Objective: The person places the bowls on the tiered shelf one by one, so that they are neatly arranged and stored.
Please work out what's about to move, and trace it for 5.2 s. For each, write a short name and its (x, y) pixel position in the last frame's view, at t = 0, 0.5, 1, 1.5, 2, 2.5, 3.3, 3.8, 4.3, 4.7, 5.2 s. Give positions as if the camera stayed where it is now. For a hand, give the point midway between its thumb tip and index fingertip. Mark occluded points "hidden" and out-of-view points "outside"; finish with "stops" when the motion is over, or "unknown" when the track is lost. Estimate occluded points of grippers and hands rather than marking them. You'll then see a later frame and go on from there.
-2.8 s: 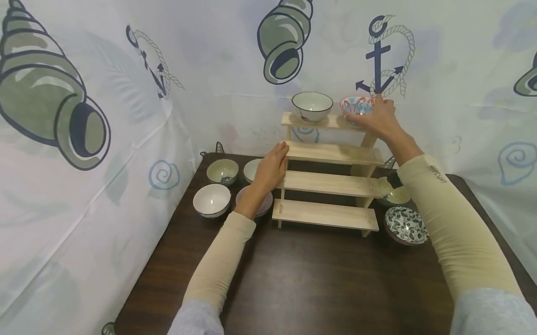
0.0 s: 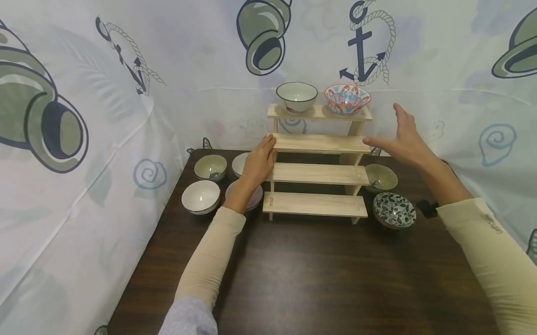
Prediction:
right hand: (373, 119) (380, 129) (382, 133) (383, 137) (385, 145) unknown

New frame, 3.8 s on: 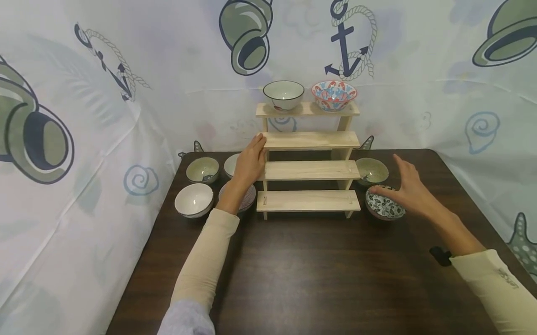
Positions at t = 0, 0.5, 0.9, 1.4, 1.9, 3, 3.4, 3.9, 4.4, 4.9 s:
black and white floral bowl: (385, 203) (385, 203) (385, 203) (384, 201) (383, 200) (384, 196) (386, 191) (385, 184) (386, 177) (383, 169)
right hand: (375, 171) (376, 179) (377, 185) (375, 192) (372, 195) (377, 194) (378, 189) (377, 181) (377, 174) (374, 167)

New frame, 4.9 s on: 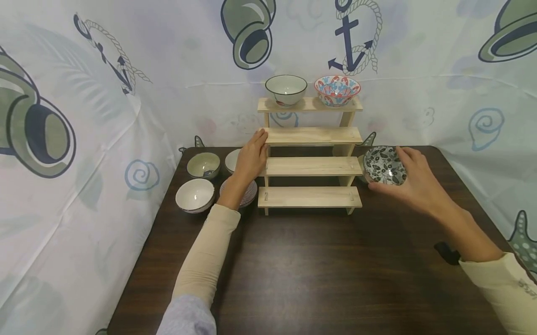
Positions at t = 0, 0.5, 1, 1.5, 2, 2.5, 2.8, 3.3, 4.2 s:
black and white floral bowl: (387, 167) (377, 158) (364, 151) (355, 147) (344, 143) (338, 138) (333, 137) (324, 135) (313, 132)
right hand: (377, 164) (367, 155) (354, 149) (347, 147) (335, 142) (329, 137) (325, 136) (315, 134) (305, 131)

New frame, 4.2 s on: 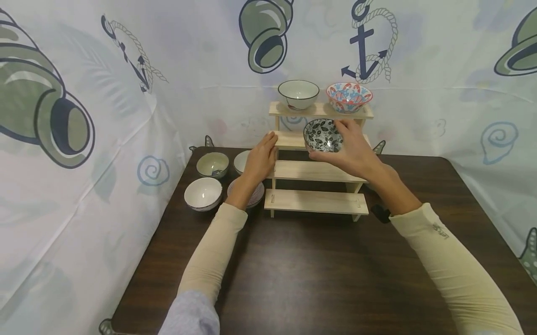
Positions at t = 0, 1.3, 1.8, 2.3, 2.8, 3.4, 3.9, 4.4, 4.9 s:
black and white floral bowl: (325, 137) (308, 131) (302, 130) (298, 129) (297, 128) (296, 127) (296, 127) (296, 129) (299, 131)
right hand: (317, 136) (299, 131) (294, 130) (291, 129) (288, 129) (288, 127) (288, 127) (286, 126) (296, 129)

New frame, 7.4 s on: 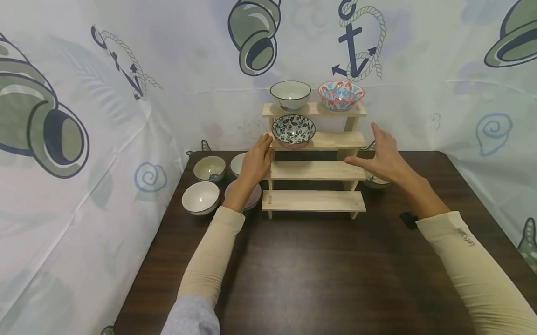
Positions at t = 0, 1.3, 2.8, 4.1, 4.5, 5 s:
olive green bowl: (377, 178) (377, 178) (375, 170) (379, 170) (384, 171) (393, 174)
right hand: (352, 140) (376, 153) (368, 167) (373, 171) (379, 171) (387, 173)

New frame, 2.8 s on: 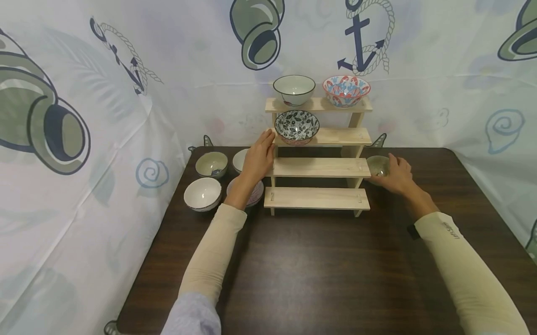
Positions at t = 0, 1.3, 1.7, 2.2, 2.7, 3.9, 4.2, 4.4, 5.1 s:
olive green bowl: (381, 168) (385, 169) (390, 170) (400, 173) (411, 178) (409, 175) (407, 173) (403, 172) (385, 161)
right hand: (373, 164) (378, 169) (384, 169) (392, 171) (404, 175) (401, 172) (398, 170) (395, 168) (376, 158)

